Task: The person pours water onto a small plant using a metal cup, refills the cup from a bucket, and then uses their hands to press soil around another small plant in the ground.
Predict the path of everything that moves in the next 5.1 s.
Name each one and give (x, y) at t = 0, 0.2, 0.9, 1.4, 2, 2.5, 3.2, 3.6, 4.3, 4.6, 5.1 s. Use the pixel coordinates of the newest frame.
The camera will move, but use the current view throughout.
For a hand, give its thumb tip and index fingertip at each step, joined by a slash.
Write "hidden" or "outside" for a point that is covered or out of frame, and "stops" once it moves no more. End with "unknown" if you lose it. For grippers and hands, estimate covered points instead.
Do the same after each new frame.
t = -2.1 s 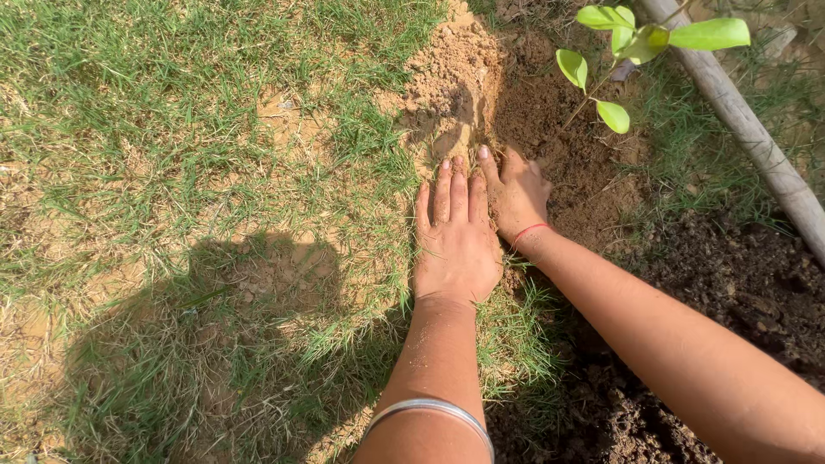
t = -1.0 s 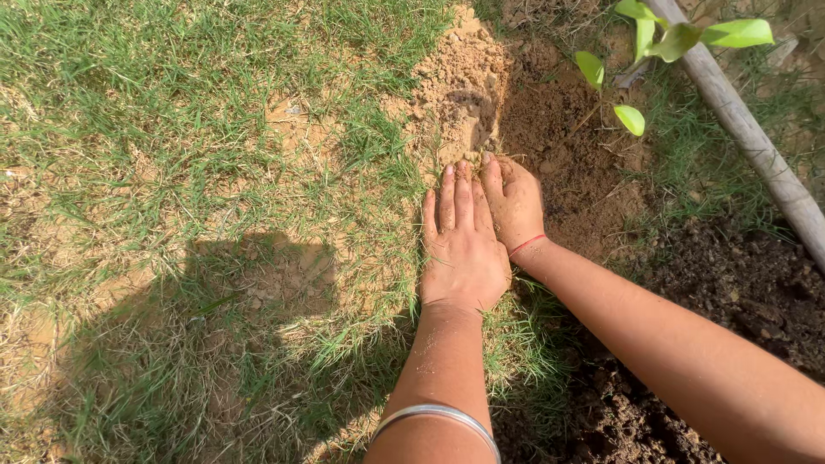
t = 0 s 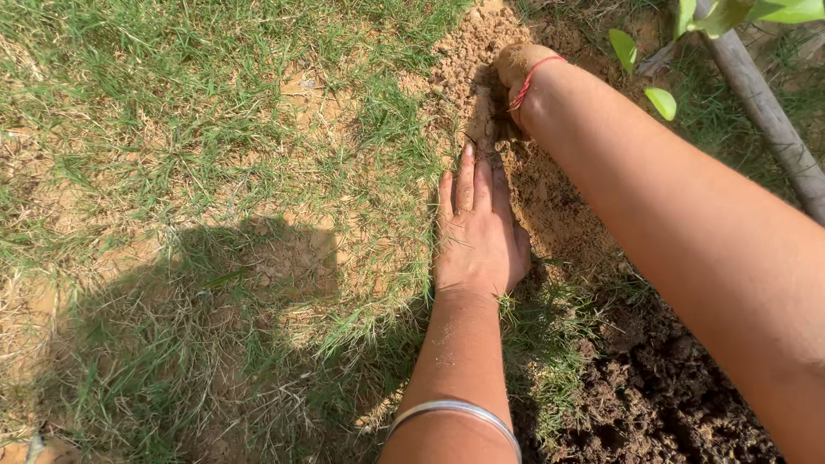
left hand: (520, 228)/(493, 171) (518, 229)/(491, 166) (511, 236)/(506, 180) (521, 223)/(514, 190) (533, 235)/(530, 194) (546, 226)/(541, 185) (545, 243)/(543, 208) (544, 231)/(538, 202) (546, 231)/(541, 200) (528, 178)/(538, 155) (536, 191)/(535, 184)
right hand: (492, 54)/(501, 80) (464, 40)/(483, 45) (522, 194)/(546, 165) (508, 213)/(517, 177) (541, 215)/(570, 188) (545, 211)/(565, 184) (603, 186)/(617, 154) (546, 218)/(546, 198) (556, 228)/(565, 204) (561, 230)/(568, 207) (552, 224)/(563, 201)

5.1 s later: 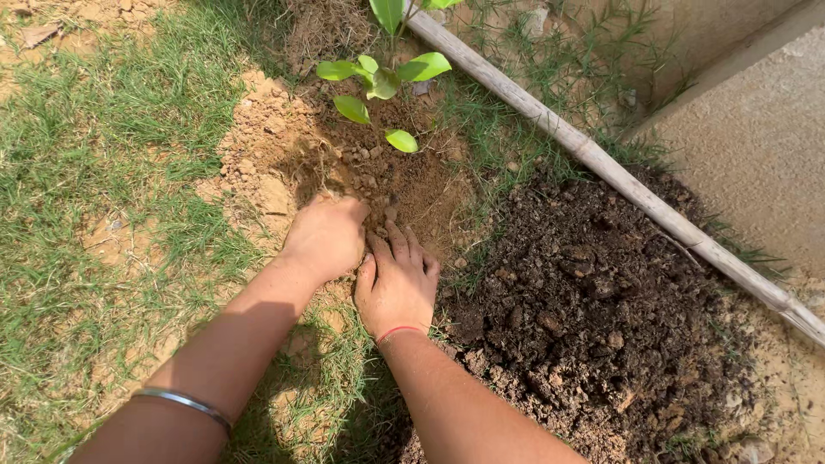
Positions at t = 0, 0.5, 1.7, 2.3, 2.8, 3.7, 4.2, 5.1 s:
thin orange-brown root strand: hidden hidden (277, 151) (301, 173) (309, 182) (318, 215) (320, 221) (46, 83)
left hand: (352, 236)/(354, 227) (373, 146)/(378, 108) (283, 207)/(270, 230) (310, 198)/(296, 211) (321, 215)/(313, 216) (334, 257)/(326, 262) (330, 276)/(327, 276) (107, 119)/(1, 86)

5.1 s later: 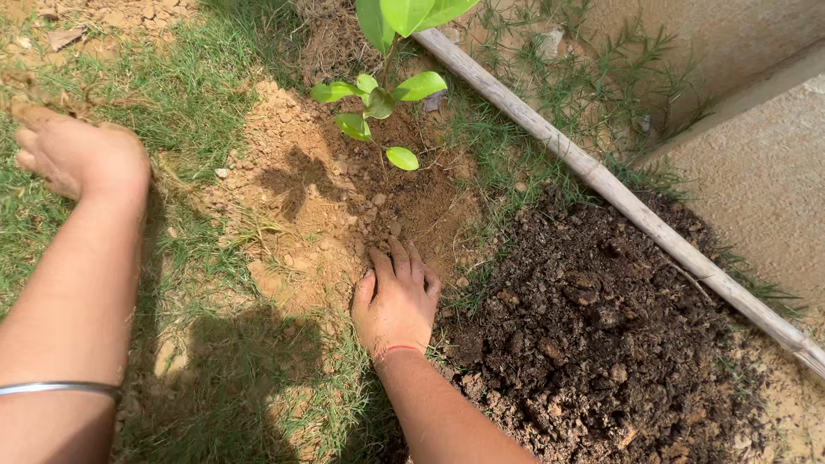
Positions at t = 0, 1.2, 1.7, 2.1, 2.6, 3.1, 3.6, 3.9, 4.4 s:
thin orange-brown root strand: (62, 98) (53, 150) stops
left hand: (121, 131)/(20, 96) (358, 251)/(360, 212) (361, 249)/(359, 216) (360, 240)/(353, 201) (346, 244)/(331, 195) (354, 237)/(341, 207) (354, 239)/(340, 209) (357, 240)/(345, 205) (370, 216)/(356, 198)
right hand: (368, 276)/(374, 249) (372, 251)/(376, 225) (396, 189)/(394, 159) (360, 238)/(370, 219) (336, 156)/(374, 131) (421, 232)/(417, 204) (358, 279)/(372, 236) (361, 278)/(371, 237) (366, 284)/(374, 239)

